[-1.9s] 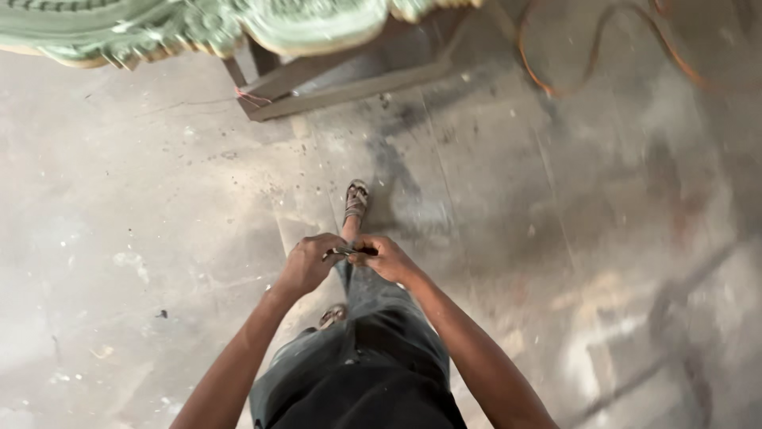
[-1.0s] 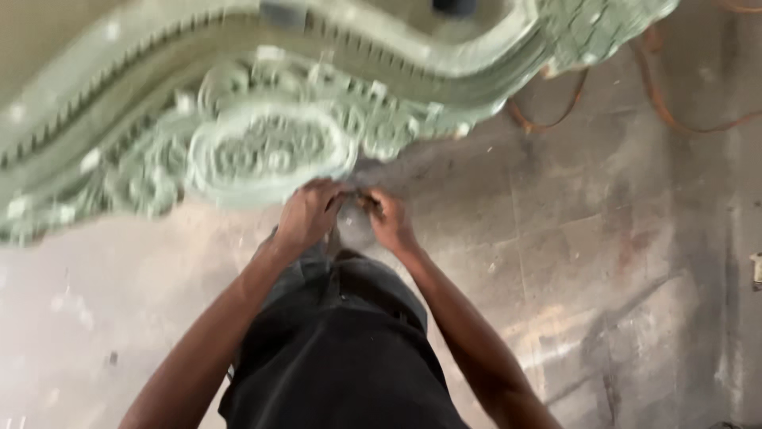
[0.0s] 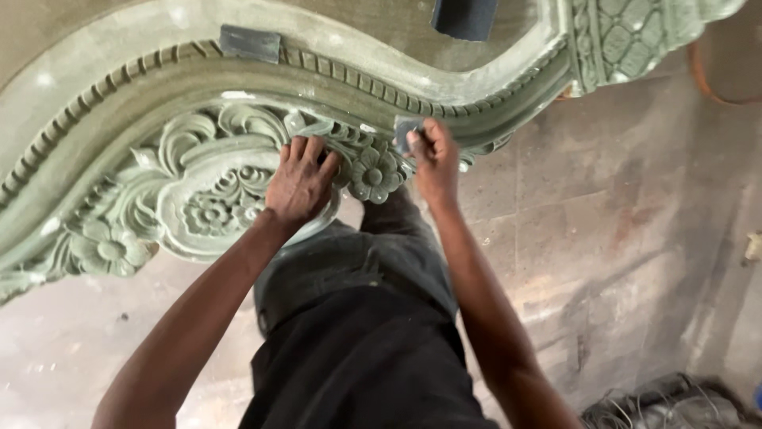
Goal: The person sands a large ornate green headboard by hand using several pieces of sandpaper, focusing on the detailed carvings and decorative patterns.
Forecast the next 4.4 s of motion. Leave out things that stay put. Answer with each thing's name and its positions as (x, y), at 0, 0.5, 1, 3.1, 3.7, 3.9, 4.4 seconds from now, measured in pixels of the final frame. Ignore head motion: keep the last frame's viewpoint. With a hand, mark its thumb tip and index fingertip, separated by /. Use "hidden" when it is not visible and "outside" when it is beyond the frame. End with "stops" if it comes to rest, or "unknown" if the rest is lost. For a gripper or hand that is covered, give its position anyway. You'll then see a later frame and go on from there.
small folded gray sandpaper piece: (408, 133) (410, 124) (411, 121) (199, 92) (199, 92) (199, 92) hidden
long folded gray sandpaper strip: hidden hidden hidden hidden (571, 157) (640, 137) (670, 108)
left hand: (324, 182)/(332, 162) (328, 164)/(299, 126) (378, 191)/(403, 161) unknown
right hand: (412, 130)/(410, 122) (421, 129)/(417, 122) (448, 139)/(440, 133) (282, 222)/(267, 198) (590, 184)/(555, 153) (650, 151)/(620, 126) (681, 113)/(681, 84)

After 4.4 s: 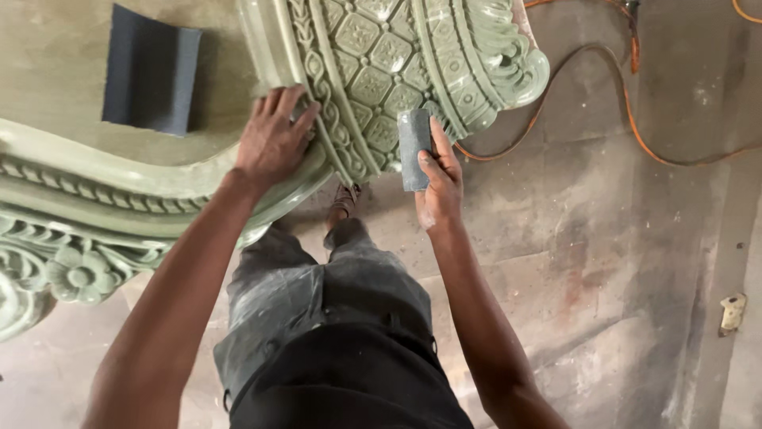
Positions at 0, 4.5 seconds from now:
left hand: (312, 136)/(317, 111) outside
right hand: (418, 156)/(428, 121) outside

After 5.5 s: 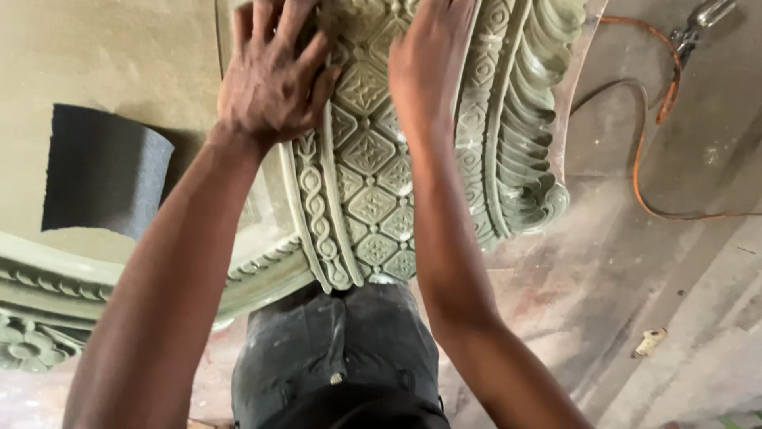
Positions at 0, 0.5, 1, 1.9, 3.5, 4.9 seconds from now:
left hand: (327, 67)/(321, 26) (320, 65)/(316, 27) (327, 65)/(322, 14) (319, 64)/(312, 30) (310, 54)/(296, 30) (416, 71)/(395, 4)
right hand: (409, 45)/outside (392, 22)/outside (416, 7)/outside unknown

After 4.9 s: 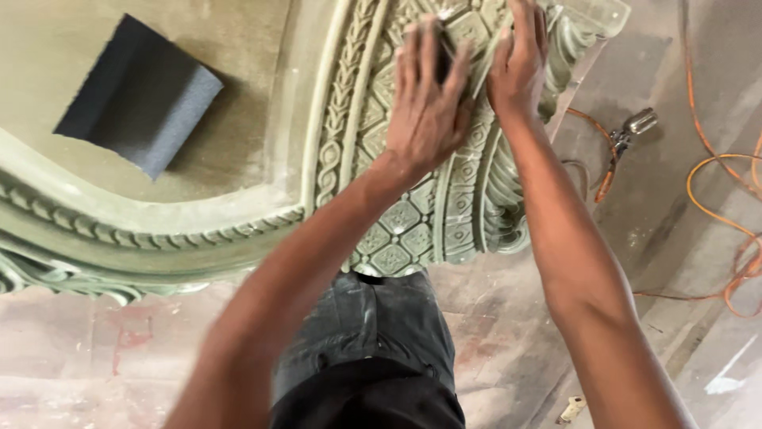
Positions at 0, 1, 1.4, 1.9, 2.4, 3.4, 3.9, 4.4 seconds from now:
long folded gray sandpaper strip: (438, 54) (378, 98) (394, 68) (383, 69) (382, 81) (370, 207) (358, 209) (394, 100)
left hand: (473, 98)/(476, 42) (389, 116)/(415, 60) (416, 80)/(434, 27) (415, 67)/(434, 13) (391, 95)/(426, 45) (366, 230)/(379, 180) (367, 222)/(383, 175) (406, 129)/(436, 80)
right hand: (510, 33)/outside (512, 8)/outside (517, 3)/outside (514, 1)/outside (516, 1)/outside outside unknown

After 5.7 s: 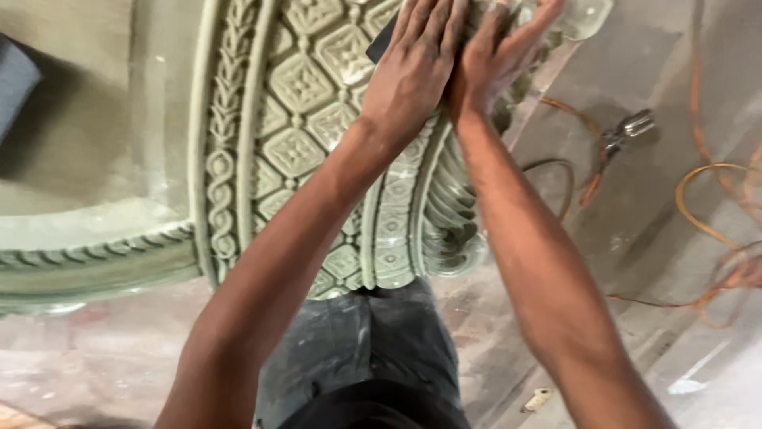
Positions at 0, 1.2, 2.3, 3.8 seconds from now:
long folded gray sandpaper strip: (391, 38) (338, 36) (278, 74) (337, 123)
left hand: (428, 58)/outside (382, 26)/outside (317, 73)/(331, 5) (362, 133)/(384, 92)
right hand: (501, 2)/outside (483, 8)/outside (476, 11)/outside outside

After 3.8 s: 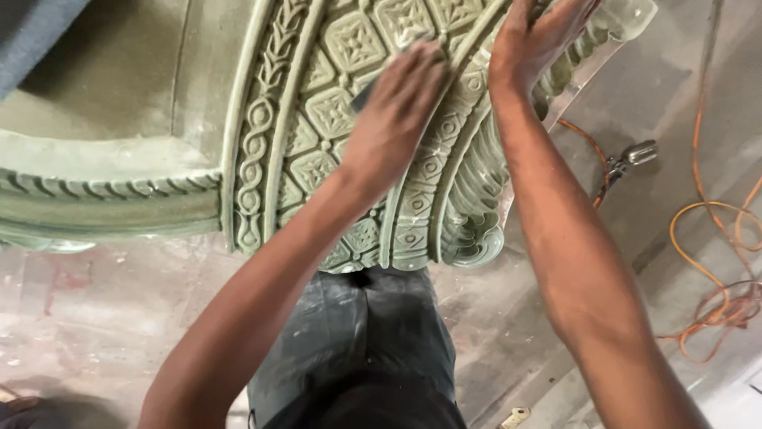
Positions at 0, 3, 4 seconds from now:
long folded gray sandpaper strip: (383, 83) (343, 131) (374, 204)
left hand: (405, 98)/(437, 57) (346, 170)/(360, 123) (342, 216)/(388, 172)
right hand: outside (517, 20)/outside (395, 189)/(374, 141)

